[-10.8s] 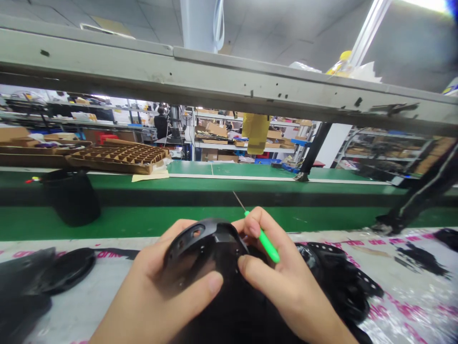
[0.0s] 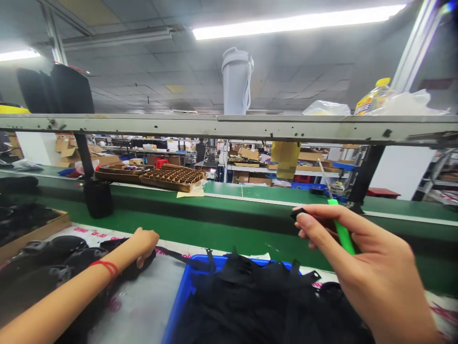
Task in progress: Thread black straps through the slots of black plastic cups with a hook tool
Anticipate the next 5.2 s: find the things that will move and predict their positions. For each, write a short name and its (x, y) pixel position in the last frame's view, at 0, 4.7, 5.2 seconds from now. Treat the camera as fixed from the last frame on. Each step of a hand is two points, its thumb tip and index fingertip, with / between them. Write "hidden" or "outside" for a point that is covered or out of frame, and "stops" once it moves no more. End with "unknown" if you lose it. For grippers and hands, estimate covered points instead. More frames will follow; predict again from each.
green-handled hook tool: (339, 224) (266, 222) (313, 215)
right hand: (298, 218)/(296, 219) (265, 202)/(260, 225) (307, 207)/(285, 221)

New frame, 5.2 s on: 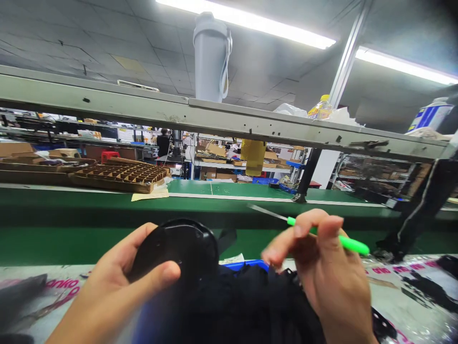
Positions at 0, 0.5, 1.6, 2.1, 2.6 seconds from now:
green-handled hook tool: (322, 234) (245, 260) (353, 234) hidden hidden
black plastic cup: hidden (198, 274) (289, 223) (356, 294) outside
right hand: (314, 223)/(285, 240) (205, 288)/(243, 272) (318, 217)/(343, 235) (371, 296)/(375, 287) (357, 295)/(362, 298)

